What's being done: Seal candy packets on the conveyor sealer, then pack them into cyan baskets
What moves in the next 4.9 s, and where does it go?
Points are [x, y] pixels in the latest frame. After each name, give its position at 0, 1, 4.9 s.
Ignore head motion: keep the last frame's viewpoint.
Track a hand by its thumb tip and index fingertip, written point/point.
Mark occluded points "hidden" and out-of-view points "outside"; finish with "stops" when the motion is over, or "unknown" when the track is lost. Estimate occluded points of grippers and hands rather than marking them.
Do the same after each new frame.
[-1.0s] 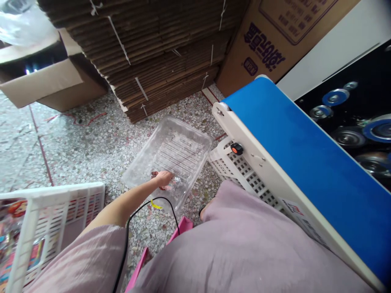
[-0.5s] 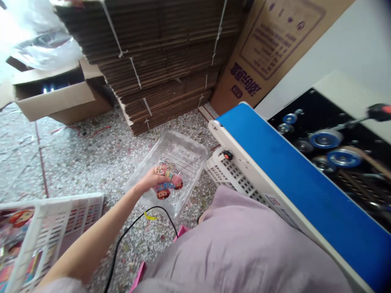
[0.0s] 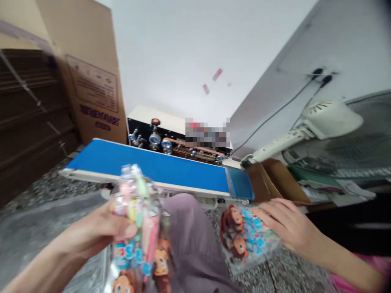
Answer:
bunch of candy packets: [139, 236] [228, 235] [246, 208]
smaller bunch of candy packets: [247, 236] [240, 206] hidden
left hand: [130, 234]/[134, 227] [234, 224]/[228, 210] unknown
right hand: [273, 222]/[253, 212] [257, 204]/[233, 198] [253, 203]/[248, 195]

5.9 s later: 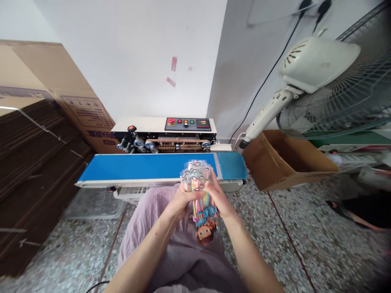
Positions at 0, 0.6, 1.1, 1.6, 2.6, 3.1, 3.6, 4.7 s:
bunch of candy packets: [200, 199] [189, 198] [185, 189] [186, 190] [178, 193] stops
candy stick packet: hidden hidden hidden [201, 194] [230, 158] [226, 158] [217, 160] [215, 158]
left hand: [207, 195]/[205, 181] [190, 188]/[189, 180] [185, 182]/[185, 176] [189, 190]/[191, 180] [180, 190]/[177, 181] stops

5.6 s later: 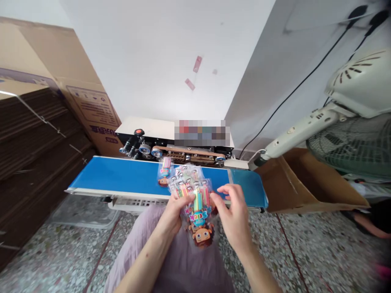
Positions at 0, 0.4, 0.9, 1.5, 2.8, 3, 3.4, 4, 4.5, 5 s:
green candy stick packet: [200, 214] [207, 208] [215, 205] [220, 200] [227, 175] [215, 175] [179, 165] [179, 165] [179, 165] hidden
pink candy stick packet: hidden hidden [203, 202] [199, 203] [194, 205] [193, 205] [195, 204] [207, 198] [204, 202] [210, 196]
left hand: [196, 195]/[196, 186] [201, 193]/[201, 187] [196, 204]/[198, 188] [197, 200]/[197, 193] [194, 200]/[192, 189] [193, 200]/[192, 191] [192, 199]/[193, 191] [195, 202]/[197, 190] [196, 199]/[198, 189] [194, 198]/[194, 193]
right hand: [216, 191]/[220, 192] [206, 212]/[213, 213] [218, 202]/[220, 207] [227, 196]/[226, 200] [223, 176]/[226, 174] [214, 173]/[217, 173] [213, 184]/[213, 191] [206, 195]/[213, 198] [204, 197]/[207, 199] [218, 188]/[217, 191]

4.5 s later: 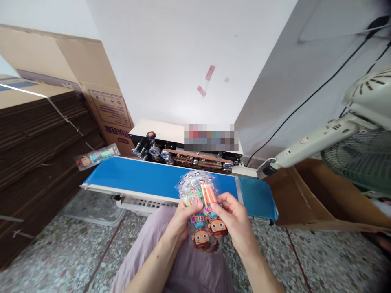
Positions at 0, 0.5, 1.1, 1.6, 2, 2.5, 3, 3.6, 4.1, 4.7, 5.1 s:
pink candy stick packet: [213, 208] [219, 202] [241, 185] [224, 181] [189, 168] [189, 168] [189, 168] hidden hidden hidden hidden
candy stick packet with barcode: hidden hidden hidden hidden [206, 205] [205, 206] [209, 208] [217, 204] [236, 196] [236, 185] [206, 171]
left hand: [204, 204]/[205, 194] [201, 203]/[202, 198] [203, 204]/[203, 203] [201, 205]/[201, 202] [202, 207]/[203, 204] [202, 209]/[205, 198] [203, 209]/[205, 200] [207, 208]/[206, 196] [205, 206]/[204, 200] stops
right hand: [212, 203]/[215, 206] [227, 195]/[225, 198] [240, 182]/[242, 181] [227, 178]/[232, 173] [223, 181]/[220, 184] [216, 192]/[216, 190] [216, 193]/[214, 192] [223, 192]/[224, 197] [239, 186]/[239, 185] [231, 177]/[236, 178] [226, 179]/[226, 181]

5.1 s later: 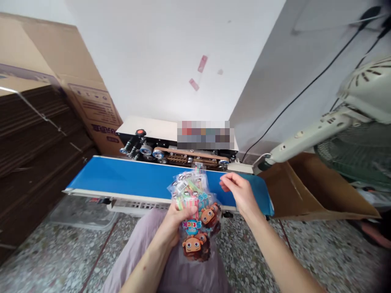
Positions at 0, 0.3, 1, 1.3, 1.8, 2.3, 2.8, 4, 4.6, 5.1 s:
candy stick packet: hidden hidden [206, 205] [224, 191] [236, 182] [237, 184] [234, 191] [238, 191] [222, 181] [173, 177]
right hand: [220, 177]/[221, 180] [207, 194]/[206, 193] [209, 190]/[211, 189] [229, 187]/[230, 184] [241, 176]/[241, 171] [240, 176]/[238, 174] [244, 173]/[236, 175] [236, 176]/[238, 176] [222, 168]/[231, 169] [221, 186]/[220, 189]

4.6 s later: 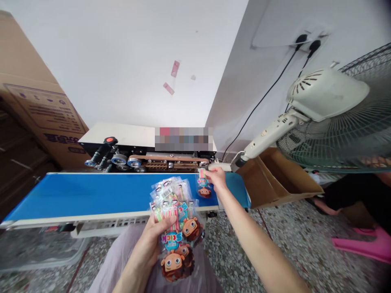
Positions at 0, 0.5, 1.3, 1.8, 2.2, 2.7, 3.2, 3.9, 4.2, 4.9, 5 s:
bunch of candy packets: [176, 228] [177, 226] [168, 222] [169, 220] [170, 220] [173, 220] [172, 223] [179, 215] [181, 210] [178, 214] [179, 214]
candy stick packet: [205, 183] [152, 186] [152, 186] hidden hidden hidden hidden hidden hidden hidden hidden
pink candy stick packet: hidden hidden [183, 224] [199, 212] [214, 184] [177, 176] [177, 176] [177, 176] hidden hidden hidden
green candy stick packet: hidden hidden hidden hidden hidden hidden hidden [215, 185] [210, 184] [201, 182] [191, 179]
left hand: [180, 216]/[181, 206] [178, 217]/[179, 204] [167, 214]/[170, 197] [172, 210]/[173, 200] [173, 211]/[174, 202] [174, 211]/[176, 201] [178, 213]/[177, 199] [183, 200]/[181, 194] [185, 197]/[183, 191] [183, 202]/[182, 195] [182, 201]/[181, 194]
right hand: [204, 170]/[212, 170] [203, 189]/[202, 191] [182, 220]/[191, 218] [202, 206]/[200, 200] [213, 181]/[214, 178] [197, 179]/[198, 181] [181, 197]/[181, 200] [215, 179]/[218, 177] [209, 178]/[213, 176] [201, 175]/[205, 174] [200, 176]/[203, 176]

